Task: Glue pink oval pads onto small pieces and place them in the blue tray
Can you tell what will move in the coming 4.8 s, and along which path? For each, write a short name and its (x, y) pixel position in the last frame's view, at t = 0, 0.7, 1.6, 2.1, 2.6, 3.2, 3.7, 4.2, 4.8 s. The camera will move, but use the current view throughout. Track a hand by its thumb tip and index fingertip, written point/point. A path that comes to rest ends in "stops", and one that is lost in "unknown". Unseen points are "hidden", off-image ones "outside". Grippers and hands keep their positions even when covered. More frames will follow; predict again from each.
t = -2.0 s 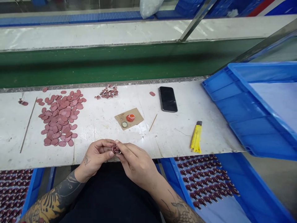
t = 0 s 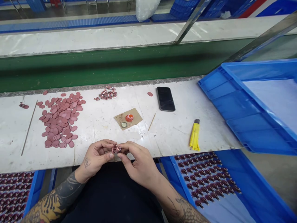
thin wooden glue stick: (152, 122) (152, 122) (152, 122) (152, 122) (152, 122) (150, 125) (152, 129) (148, 127) (138, 125)
small dark red piece with pink pad: (116, 149) (119, 146) (241, 199) (199, 211) (207, 219) hidden hidden hidden hidden
pink oval pad: hidden hidden hidden hidden hidden hidden (73, 117) (91, 128) (114, 142)
left hand: (115, 154)/(113, 148) (118, 143)/(122, 146) (136, 147)/(135, 142) unknown
right hand: (120, 154)/(116, 148) (135, 152)/(132, 143) (240, 199)/(234, 197) (201, 213)/(200, 213) outside (159, 122)/(151, 121) (165, 129)/(155, 128) (141, 127)/(141, 128) (131, 125)/(131, 126)

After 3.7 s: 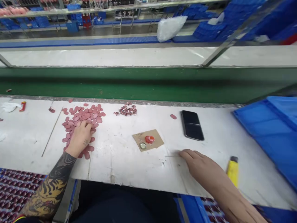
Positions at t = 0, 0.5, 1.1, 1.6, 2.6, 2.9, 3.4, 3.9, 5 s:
thin wooden glue stick: (174, 156) (174, 156) (160, 149) (158, 150) (147, 163) (165, 153) (162, 155) (149, 165) (159, 149)
pink oval pad: (92, 126) (108, 141) (131, 163) stops
left hand: (92, 130)/(92, 129) (122, 156)/(125, 158) (130, 163)/(130, 163) stops
right hand: (191, 159)/(178, 156) (166, 154)/(165, 154) (152, 148)/(151, 148) (151, 148)/(151, 149) (138, 163)/(137, 164) (153, 152)/(153, 152) (151, 153)/(150, 153) (141, 163)/(140, 165) (151, 147)/(151, 148)

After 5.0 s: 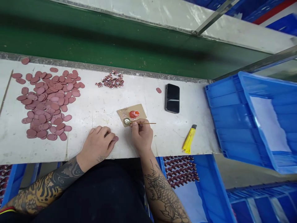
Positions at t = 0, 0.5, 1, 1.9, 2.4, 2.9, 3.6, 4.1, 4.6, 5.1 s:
thin wooden glue stick: (142, 123) (132, 140) (129, 140) (149, 127) stops
pink oval pad: (116, 139) (116, 139) (116, 139) (114, 139) (118, 141) hidden hidden (128, 157) (121, 151) (119, 154)
small dark red and silver piece: hidden hidden (5, 43) (5, 43) (5, 43) (14, 48) (138, 165) (157, 165) (141, 165) (134, 162)
left hand: (115, 139)/(113, 138) (115, 140)/(114, 139) (114, 140)/(114, 138) (113, 139)/(113, 140) (120, 145)/(120, 138) (114, 137)/(109, 140) (124, 149)/(121, 147) (131, 158)/(127, 148) (121, 155)/(121, 145) (119, 159)/(120, 147)
right hand: (135, 122)/(135, 123) (124, 140)/(123, 141) (121, 140)/(120, 141) (135, 93)/(134, 97) (40, 62)/(47, 69) (25, 54)/(28, 55) (126, 159)/(125, 149) (136, 157)/(135, 142) (129, 160)/(131, 146) (123, 160)/(126, 145)

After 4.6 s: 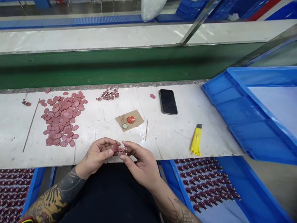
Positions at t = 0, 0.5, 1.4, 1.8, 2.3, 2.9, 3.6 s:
pink oval pad: (115, 148) (113, 150) (114, 152) stops
small dark red and silver piece: (123, 151) (118, 149) (117, 151) (117, 151) stops
left hand: (115, 151)/(116, 144) (113, 154)/(114, 145) (115, 158)/(115, 150) (116, 160)/(114, 150) (115, 159)/(115, 150) stops
right hand: (122, 155)/(121, 143) (117, 155)/(117, 142) (117, 157)/(116, 144) (116, 157)/(114, 145) (116, 158)/(114, 145) (115, 158)/(114, 146) (115, 161)/(114, 145)

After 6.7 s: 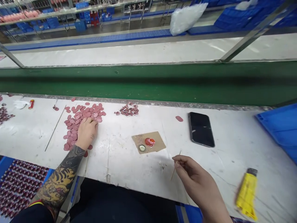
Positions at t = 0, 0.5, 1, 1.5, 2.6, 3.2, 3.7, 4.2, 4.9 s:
thin wooden glue stick: (176, 165) (167, 160) (157, 151) (160, 155) (173, 159) (143, 162) (141, 161) (160, 152) (146, 163)
pink oval pad: (96, 123) (110, 138) (128, 159) (128, 161) stops
left hand: (96, 124)/(97, 124) (117, 153)/(121, 152) (126, 159)/(127, 158) (127, 162)/(127, 160) stops
right hand: (172, 163)/(171, 158) (157, 157)/(151, 155) (149, 149)/(147, 150) (150, 152)/(148, 152) (160, 154)/(158, 153) (136, 160)/(132, 160) (134, 160)/(131, 161) (151, 149)/(149, 150) (138, 161)/(136, 162)

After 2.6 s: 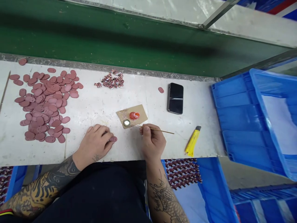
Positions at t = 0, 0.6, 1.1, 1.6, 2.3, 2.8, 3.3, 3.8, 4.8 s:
thin wooden glue stick: (155, 129) (129, 138) (126, 137) (144, 125) (131, 138) (128, 138) (146, 125) (143, 125) (129, 140)
right hand: (145, 127)/(141, 126) (121, 137)/(117, 137) (120, 137)/(116, 138) (136, 123)/(133, 124) (123, 138)/(121, 138) (120, 138)/(116, 139) (136, 125)/(133, 126) (134, 123)/(132, 124) (121, 139)/(117, 140)

